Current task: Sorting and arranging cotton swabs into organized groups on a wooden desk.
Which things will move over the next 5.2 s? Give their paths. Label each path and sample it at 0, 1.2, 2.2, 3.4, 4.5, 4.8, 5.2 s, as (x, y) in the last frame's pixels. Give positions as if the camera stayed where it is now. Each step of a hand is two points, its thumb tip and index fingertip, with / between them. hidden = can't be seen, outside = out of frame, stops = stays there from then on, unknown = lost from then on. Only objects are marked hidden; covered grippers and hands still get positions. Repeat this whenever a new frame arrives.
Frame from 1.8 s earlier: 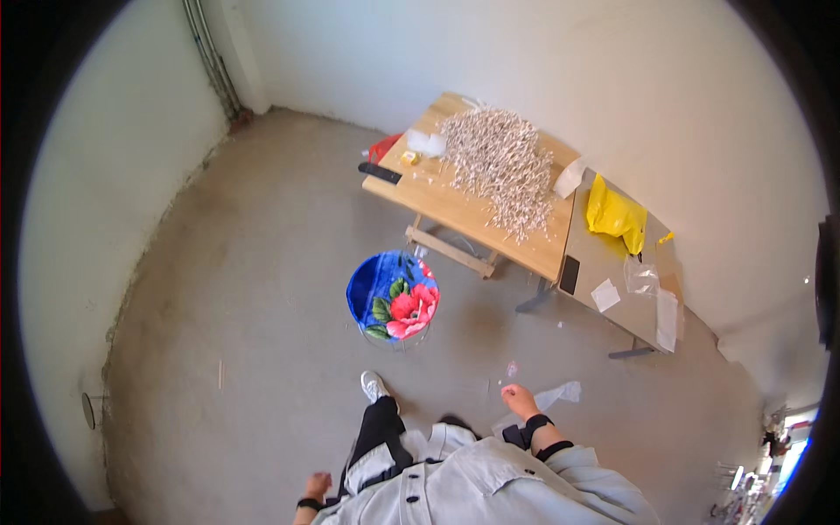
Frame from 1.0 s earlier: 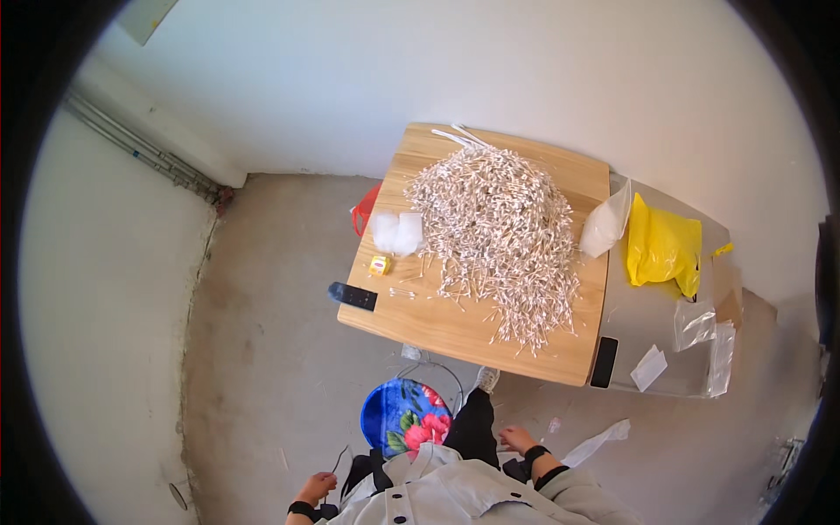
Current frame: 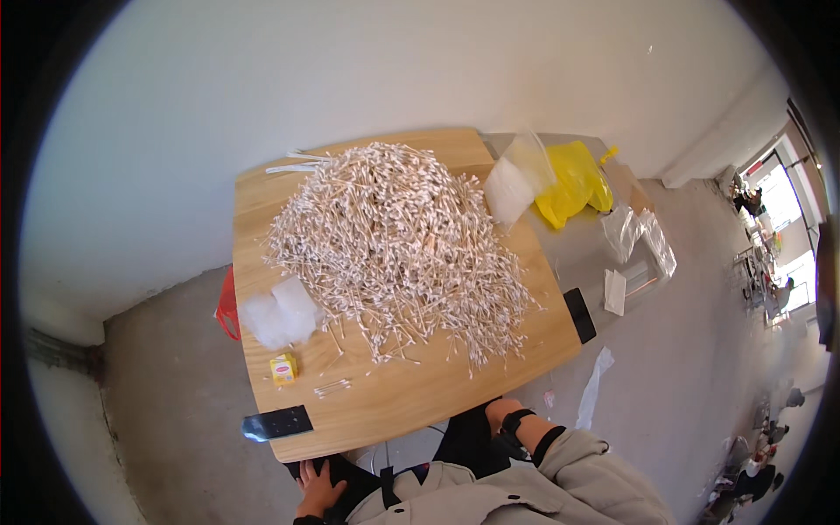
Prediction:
small clear plastic bag: hidden hidden hidden (318, 398) (338, 451) (342, 433) (352, 443)
left hand: (347, 486)/(326, 463) (333, 514)/(325, 503) (368, 398)/(338, 372) (325, 419)/(317, 398) (329, 458)/(336, 457) (318, 457)/(303, 454) (362, 458)/(353, 452)
right hand: (496, 436)/(497, 424) (510, 486)/(507, 484) (512, 431)/(509, 431) (329, 424)/(319, 415) (353, 446)/(347, 445) (356, 439)/(355, 438) (350, 450)/(354, 447)

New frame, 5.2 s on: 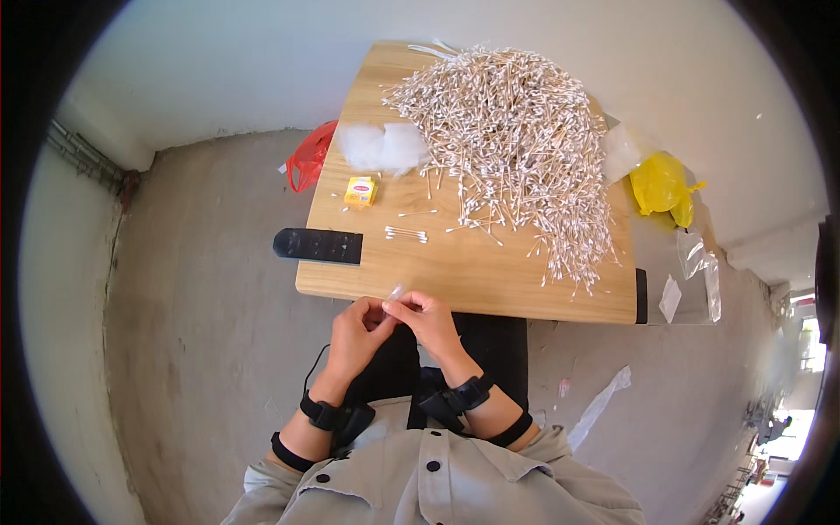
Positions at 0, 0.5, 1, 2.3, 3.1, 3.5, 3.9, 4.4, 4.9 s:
small clear plastic bag: (391, 299) (388, 298) (390, 298) (373, 319) (253, 266) (277, 243) (284, 243) (297, 240) (295, 245)
left hand: (395, 320)/(387, 311) (381, 314)/(376, 306) (368, 313)/(365, 309) (383, 340)/(377, 291) (273, 287)/(259, 254) (282, 268)/(282, 228) (282, 269)/(289, 229) (311, 271)/(321, 230) (435, 258)/(419, 212)
right hand: (386, 305)/(389, 307) (385, 307)/(387, 307) (382, 308)/(391, 309) (381, 314)/(379, 315) (422, 278)/(417, 283) (428, 275)/(419, 282) (424, 277)/(415, 283) (421, 275)/(412, 280) (476, 253)/(499, 230)

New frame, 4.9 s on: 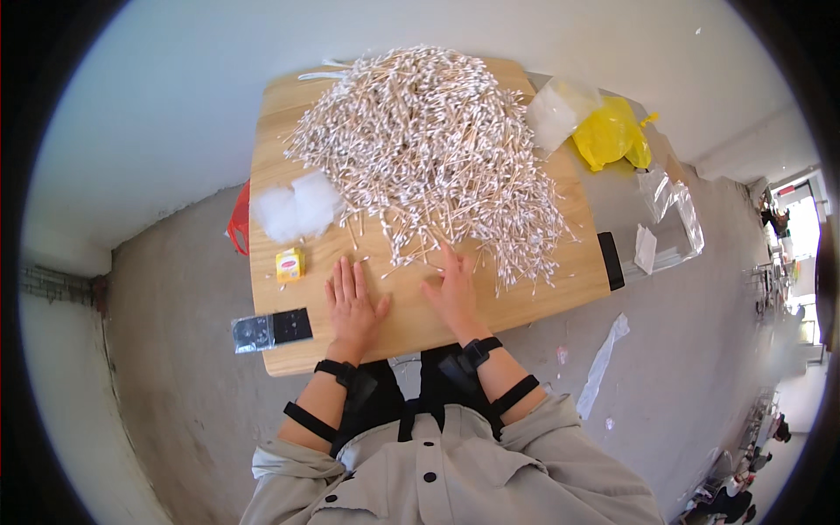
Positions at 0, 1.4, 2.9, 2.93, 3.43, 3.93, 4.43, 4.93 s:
heap of cotton swabs: (427, 151) (426, 148) (408, 154) (408, 156) (428, 152) (436, 158) (431, 159) (430, 150)
left hand: (386, 298)/(356, 261) (448, 292)/(430, 252) (450, 298)/(434, 258) (449, 298)/(432, 258) (444, 291)/(430, 253) (442, 289)/(422, 261) (427, 253)/(384, 222) (440, 201)/(413, 176)
right hand: (424, 281)/(441, 251) (445, 207)/(435, 195) (454, 93)/(472, 85) (452, 97)/(471, 87) (455, 175)/(450, 160) (506, 233)/(508, 212) (501, 226)/(525, 214) (470, 195)/(446, 191)

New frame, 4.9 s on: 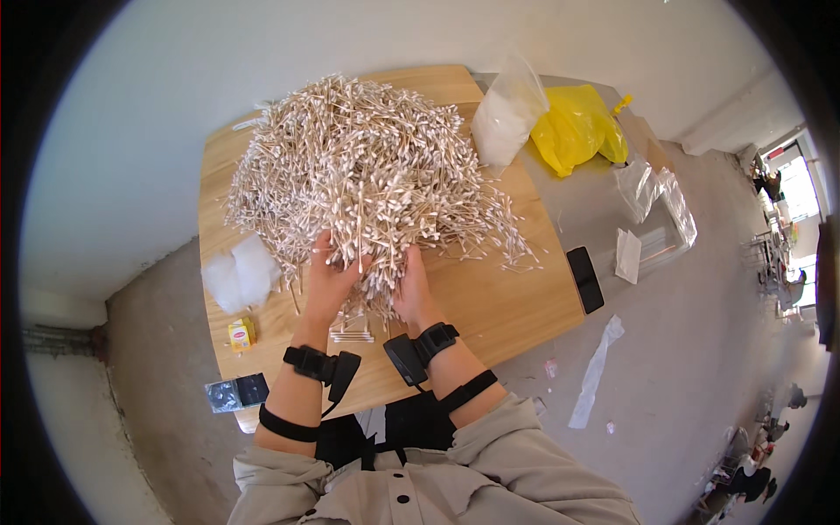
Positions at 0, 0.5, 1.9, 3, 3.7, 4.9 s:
heap of cotton swabs: (361, 190) (363, 190) (361, 202) (349, 196) (355, 197) (350, 210)
left hand: (365, 256)/(338, 229) (388, 274)/(404, 240) (366, 247)/(361, 240) (350, 266)/(304, 214) (362, 250)/(342, 218) (295, 247)/(309, 237)
right hand: (404, 238)/(378, 237) (404, 250)/(383, 242) (421, 225)/(426, 219) (396, 204)/(386, 195) (373, 226)/(384, 203) (385, 220)/(383, 208)

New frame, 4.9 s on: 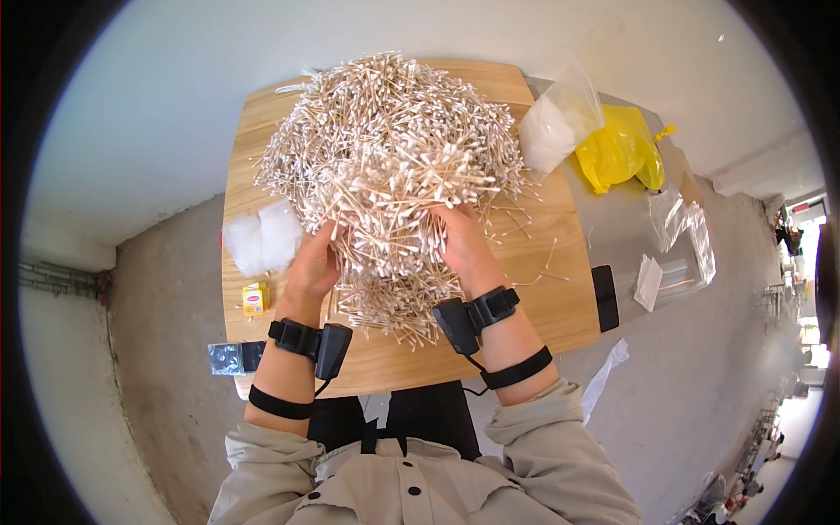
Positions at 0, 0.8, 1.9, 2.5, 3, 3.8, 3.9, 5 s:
heap of cotton swabs: (390, 190) (396, 195) (391, 194) (393, 200) (397, 184) (403, 165) (388, 166) (391, 170)
left hand: (330, 218)/(345, 211) (326, 263)/(313, 253) (351, 311)/(311, 286) (375, 351)/(327, 293) (349, 307)/(337, 273) (341, 246)/(355, 243) (339, 246)/(353, 243) (341, 240)/(339, 217)
right hand: (427, 206)/(426, 194) (530, 246)/(543, 231) (484, 223)/(492, 207) (457, 324)/(488, 280) (462, 257)/(465, 244) (414, 245)/(422, 217) (413, 246)/(422, 215) (401, 225)/(412, 207)

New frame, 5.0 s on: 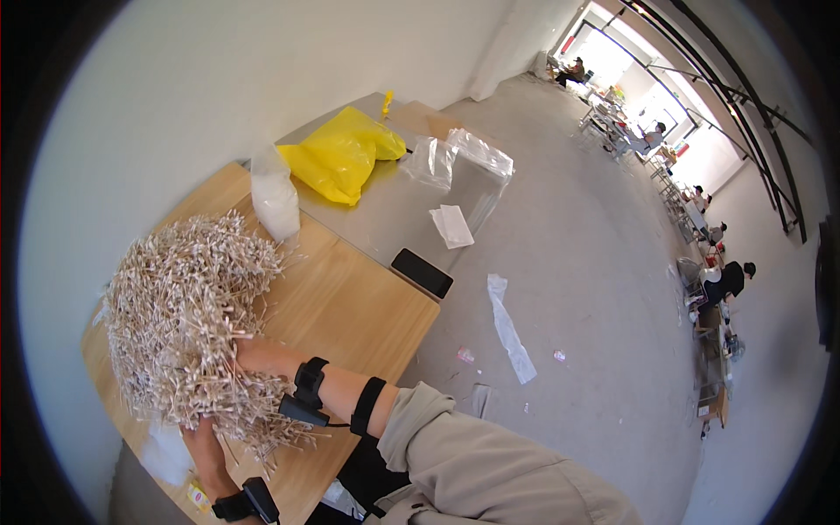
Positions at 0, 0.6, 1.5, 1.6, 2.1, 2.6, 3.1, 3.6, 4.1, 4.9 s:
heap of cotton swabs: (194, 335) (204, 351) (206, 356) (206, 358) (209, 356) (211, 352) (206, 340) (206, 344) (198, 347) (204, 351)
left hand: (205, 412)/(193, 396) (205, 413)/(195, 401) (199, 397)/(198, 394) (201, 391)/(195, 385) (213, 416)/(196, 401) (295, 446)/(222, 425) (261, 406)/(207, 386) (216, 394)/(197, 380) (240, 430)/(209, 406) (207, 397)/(218, 391)
right hand: (226, 370)/(226, 349) (227, 335)/(238, 324) (257, 329)/(254, 312) (253, 328)/(250, 311) (280, 377)/(258, 335) (303, 411)/(295, 353) (263, 347)/(252, 329) (256, 350)/(243, 319) (287, 333)/(281, 318) (248, 345)/(246, 331)

